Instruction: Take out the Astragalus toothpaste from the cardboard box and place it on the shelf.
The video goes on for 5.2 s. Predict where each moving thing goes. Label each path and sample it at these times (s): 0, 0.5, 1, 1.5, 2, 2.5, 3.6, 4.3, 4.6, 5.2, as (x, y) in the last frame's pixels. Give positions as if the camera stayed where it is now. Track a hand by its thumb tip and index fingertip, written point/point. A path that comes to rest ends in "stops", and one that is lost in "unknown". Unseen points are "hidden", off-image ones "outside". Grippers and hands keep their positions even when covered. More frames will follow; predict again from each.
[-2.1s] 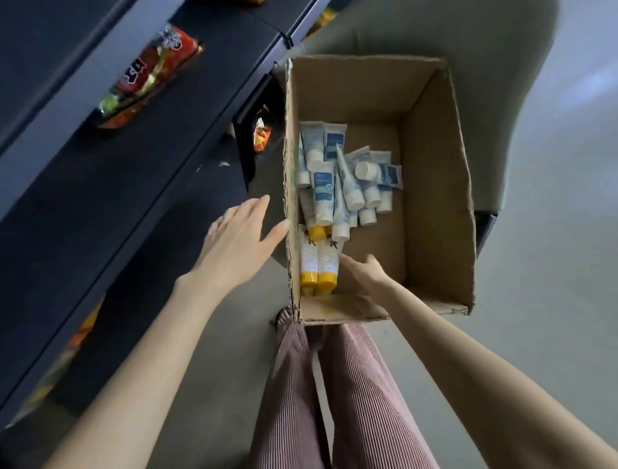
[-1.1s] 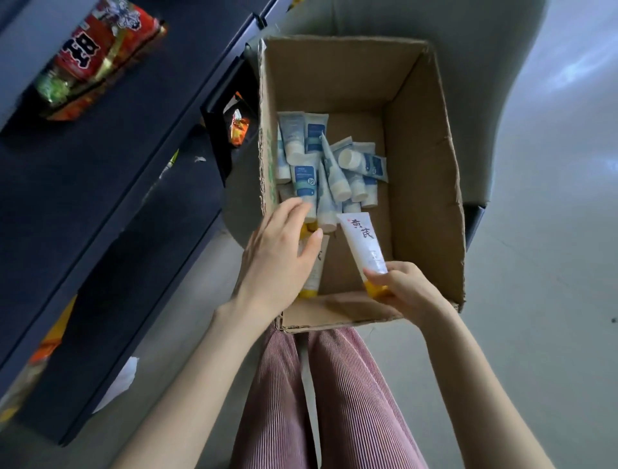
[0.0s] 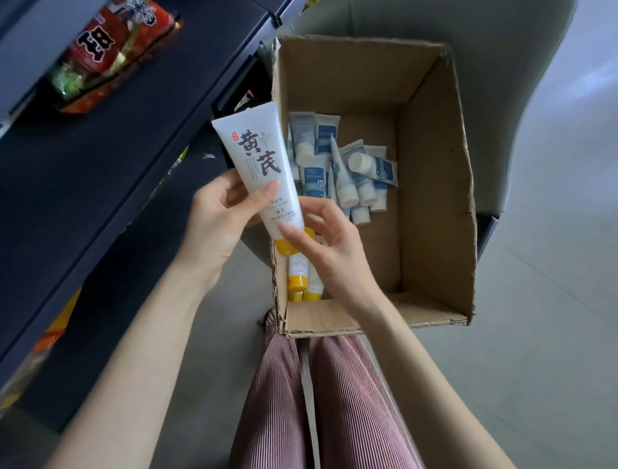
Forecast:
white toothpaste tube with yellow cap: (263, 176) (222, 214) (187, 219) (179, 224) (164, 211) outside hidden hidden hidden hidden
white toothpaste tube with yellow cap: (297, 269) (297, 269) (290, 256) (299, 268) (335, 238) hidden hidden hidden hidden hidden
left hand: (277, 185)/(274, 166) (233, 216)/(229, 203) (201, 226)/(197, 210) (187, 229)/(190, 214) (153, 202)/(169, 182) outside unknown
right hand: (282, 224)/(289, 207) (316, 263)/(325, 250) (289, 264)/(309, 253) (299, 282)/(310, 271) (328, 250)/(335, 227) (345, 32)/(326, 21) unknown

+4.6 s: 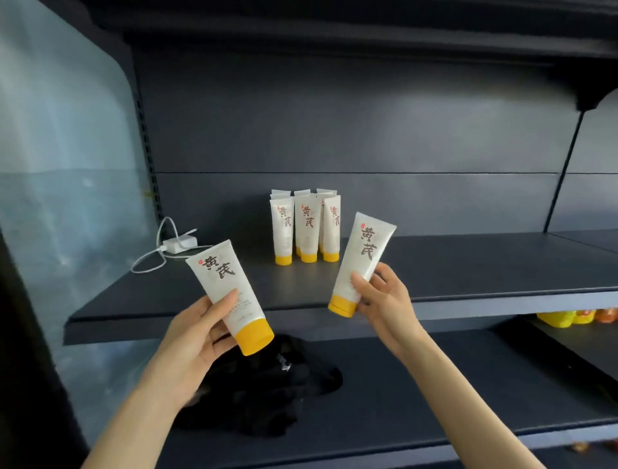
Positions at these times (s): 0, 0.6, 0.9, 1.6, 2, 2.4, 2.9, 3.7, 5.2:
white toothpaste tube with yellow cap: (231, 297) (213, 269) (226, 272) (237, 263) (280, 240) (309, 242) (305, 239) (311, 232) (321, 238)
white toothpaste tube with yellow cap: (360, 263) (282, 219) (279, 214) (304, 205) stops
left hand: (236, 300)/(247, 289) (230, 276)/(232, 263) (241, 285)/(240, 271) (251, 273)/(248, 257) (292, 253)/(286, 236) (317, 261)/(310, 241) (305, 254)/(302, 235) (267, 282)/(253, 261) (350, 344)/(322, 326)
right hand: (353, 276)/(354, 264) (287, 247)/(299, 234) (282, 247)/(291, 236) (290, 249)/(300, 241) (312, 258)/(303, 246) (302, 278)/(318, 237) (301, 270)/(310, 240) (302, 253)/(318, 235) (511, 382)/(521, 336)

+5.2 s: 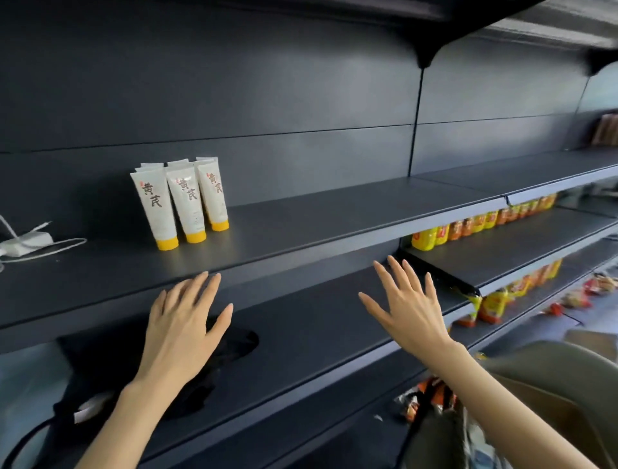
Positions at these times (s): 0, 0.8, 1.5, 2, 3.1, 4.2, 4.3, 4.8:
white toothpaste tube with yellow cap: hidden outside outside outside outside outside outside (503, 448)
left hand: (231, 299)/(210, 291) (428, 330)/(402, 320) (481, 413)/(457, 393) (481, 445)/(461, 424) (479, 450)/(465, 427) (483, 450)/(473, 432) (491, 454)/(481, 436) (497, 443)/(500, 441)
right hand: (365, 295)/(377, 259) (538, 352)/(542, 328) (530, 462)/(545, 454) outside outside outside outside outside/(494, 460)

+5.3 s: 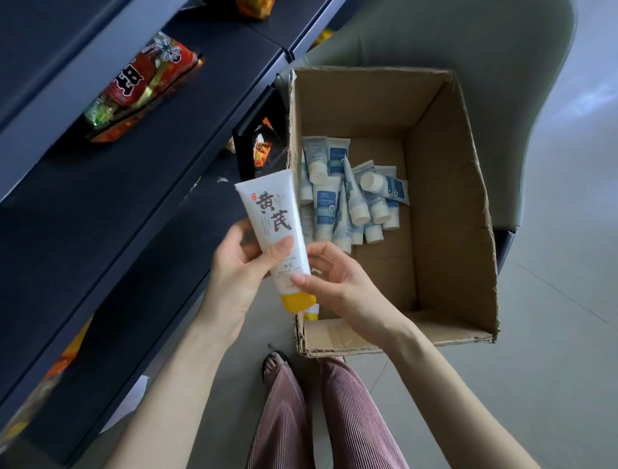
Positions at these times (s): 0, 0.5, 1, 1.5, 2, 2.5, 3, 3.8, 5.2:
white toothpaste tube with yellow cap: (278, 240) (238, 255) (234, 252) (237, 253) (231, 275) (221, 269) hidden hidden hidden
white toothpaste tube with yellow cap: (312, 311) (312, 311) (303, 281) (316, 277) (327, 280) (369, 305) hidden hidden hidden
left hand: (290, 241)/(277, 214) (247, 252)/(244, 238) (243, 250)/(239, 235) (247, 252)/(240, 235) (239, 276)/(234, 254) (233, 267)/(228, 238) unknown
right hand: (289, 276)/(291, 259) (308, 298)/(330, 283) (300, 298)/(313, 292) (309, 290)/(318, 280) (319, 278)/(325, 274) (352, 271)/(359, 259) (305, 159)/(323, 100) unknown

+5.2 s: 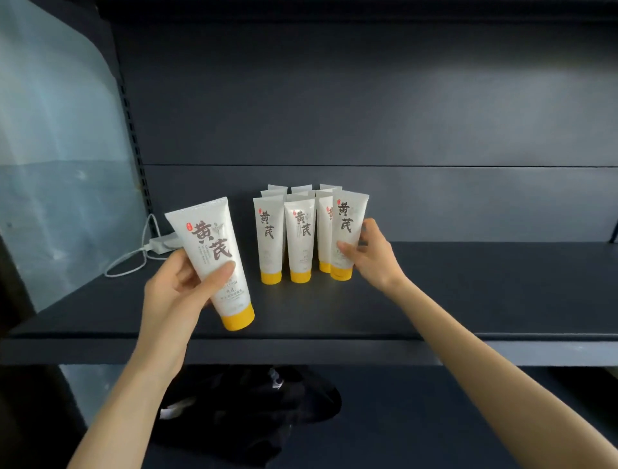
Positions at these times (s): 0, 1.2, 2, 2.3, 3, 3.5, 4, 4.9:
white toothpaste tube with yellow cap: (214, 263) (249, 241) (264, 247) (275, 245) (262, 250) (258, 250) (258, 250) hidden
white toothpaste tube with yellow cap: (347, 234) (334, 239) (334, 239) (334, 239) (334, 239) (334, 239) (334, 239) hidden
left hand: (230, 266)/(222, 244) (266, 246)/(253, 222) (269, 247)/(268, 229) (234, 282)/(229, 248) (208, 292)/(209, 256) (210, 313)/(214, 272) (301, 345)/(283, 290) outside
right hand: (339, 240)/(347, 226) (310, 247)/(316, 228) (253, 277)/(280, 234) (263, 266)/(289, 234) (252, 272)/(280, 244) (256, 268)/(287, 250) (404, 351)/(429, 300) outside

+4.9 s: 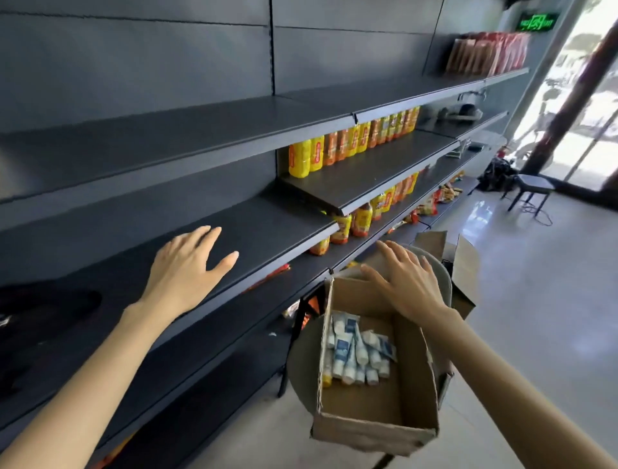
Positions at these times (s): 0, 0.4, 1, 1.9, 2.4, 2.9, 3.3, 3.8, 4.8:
white toothpaste tube with yellow cap: (327, 368) (327, 368) (327, 368) (327, 368) (327, 368) (327, 368) (330, 366) (333, 366) (322, 332)
left hand: (235, 251)/(218, 224) (273, 270)/(265, 250) (303, 298)/(296, 280) (331, 341)/(321, 328) (331, 335)/(321, 323) (321, 332)/(312, 320) (314, 334)/(305, 321) (317, 337)/(310, 325) (330, 332)/(323, 331)
right hand: (364, 265)/(378, 237) (373, 295)/(389, 277) (371, 331)/(387, 319) (349, 366)/(360, 377) (352, 370)/(357, 379) (341, 374)/(340, 394) (323, 372)/(320, 380) (333, 371)/(330, 375) (325, 356)/(328, 354)

